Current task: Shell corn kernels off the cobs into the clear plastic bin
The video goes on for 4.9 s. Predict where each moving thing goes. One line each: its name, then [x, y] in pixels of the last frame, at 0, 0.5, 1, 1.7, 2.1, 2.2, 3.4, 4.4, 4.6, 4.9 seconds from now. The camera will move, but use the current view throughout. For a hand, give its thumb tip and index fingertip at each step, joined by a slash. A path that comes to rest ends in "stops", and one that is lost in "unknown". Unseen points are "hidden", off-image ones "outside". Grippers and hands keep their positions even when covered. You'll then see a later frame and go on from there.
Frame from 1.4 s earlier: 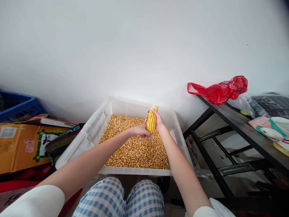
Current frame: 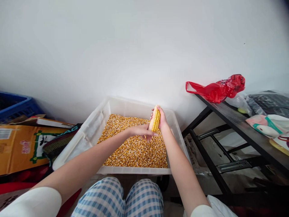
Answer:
left hand: [156, 136]/[155, 133] [153, 144]/[150, 140] [154, 139]/[152, 136] [154, 135]/[154, 130] [152, 141]/[151, 140] [152, 141]/[151, 140] [152, 136]/[152, 137] [152, 121]/[153, 120] [150, 119]/[152, 120] [151, 117]/[151, 122]
right hand: [160, 107]/[154, 110] [153, 110]/[149, 114] [154, 108]/[151, 113] [158, 107]/[154, 112] [150, 111]/[148, 116] [150, 111]/[148, 116] [149, 112]/[147, 118] [159, 109]/[154, 113] stops

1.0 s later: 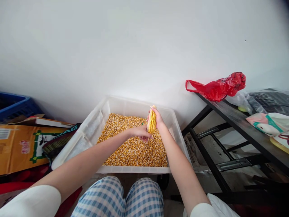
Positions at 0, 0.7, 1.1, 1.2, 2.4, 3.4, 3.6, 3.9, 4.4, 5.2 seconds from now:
yellow corn cob: [152, 121] [154, 119] [151, 122] [151, 122] [150, 122] [153, 118] [153, 118] [151, 118] [151, 119] [145, 122]
left hand: [153, 138]/[151, 135] [153, 134]/[154, 129] [152, 140]/[151, 139] [152, 140]/[151, 139] [152, 135]/[152, 136] [152, 120]/[153, 119] [150, 118]/[152, 119] [150, 116]/[151, 121] [150, 118]/[153, 121] [148, 114]/[152, 116]
right hand: [154, 107]/[151, 112] [158, 106]/[153, 111] [150, 110]/[147, 115] [150, 110]/[147, 116] [148, 111]/[146, 117] [158, 108]/[154, 112] [158, 108]/[154, 112] [157, 107]/[154, 112] [155, 108]/[152, 113] [150, 112]/[149, 112]

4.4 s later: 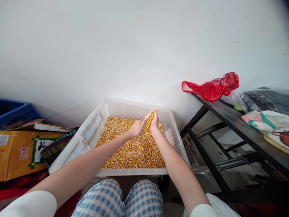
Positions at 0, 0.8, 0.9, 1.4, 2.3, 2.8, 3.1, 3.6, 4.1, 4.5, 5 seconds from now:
yellow corn cob: [149, 121] [143, 124] [143, 124] [140, 125] [139, 125] [139, 126] [142, 123] [141, 125] [146, 121] [147, 122] [149, 121]
left hand: [148, 119]/[150, 122] [145, 116]/[149, 117] [144, 116]/[149, 118] [144, 114]/[148, 114] [138, 110]/[146, 116] [140, 111]/[146, 116] [146, 114]/[150, 115] [141, 113]/[147, 117] [148, 119]/[150, 117] [146, 117]/[148, 122] [146, 116]/[150, 122]
right hand: [152, 110]/[150, 115] [148, 114]/[146, 114] [148, 114]/[146, 115] [149, 111]/[142, 112] [146, 112]/[141, 114] [147, 112]/[142, 115] [150, 111]/[145, 114] [148, 111]/[146, 114] [154, 110]/[151, 114] [157, 110]/[154, 113] [160, 110]/[157, 112]

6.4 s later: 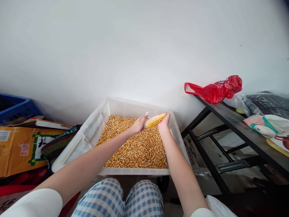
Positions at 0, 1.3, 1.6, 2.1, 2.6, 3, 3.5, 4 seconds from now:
yellow corn cob: hidden [152, 120] [151, 122] [147, 122] [148, 123] [146, 122] [132, 112] [129, 116]
left hand: [147, 115]/[149, 121] [152, 121]/[149, 121] [151, 121]/[150, 124] [151, 121]/[150, 122] [149, 120]/[151, 122] [141, 110]/[146, 120] [110, 104]/[118, 105] [119, 103]/[122, 106]

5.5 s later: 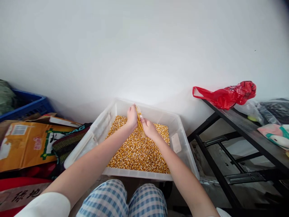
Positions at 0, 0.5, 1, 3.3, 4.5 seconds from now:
yellow corn cob: [140, 121] [142, 124] [141, 122] [139, 120] [143, 125]
right hand: [142, 119]/[139, 124] [147, 115]/[140, 118] [148, 115]/[139, 117] [142, 117]/[136, 121] [148, 115]/[144, 125]

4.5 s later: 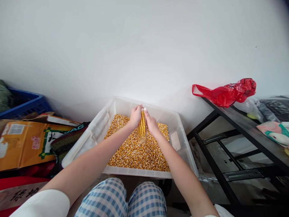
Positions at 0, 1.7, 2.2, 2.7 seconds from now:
right hand: [147, 113]/[143, 123] [149, 113]/[142, 118] [143, 115]/[139, 119] unknown

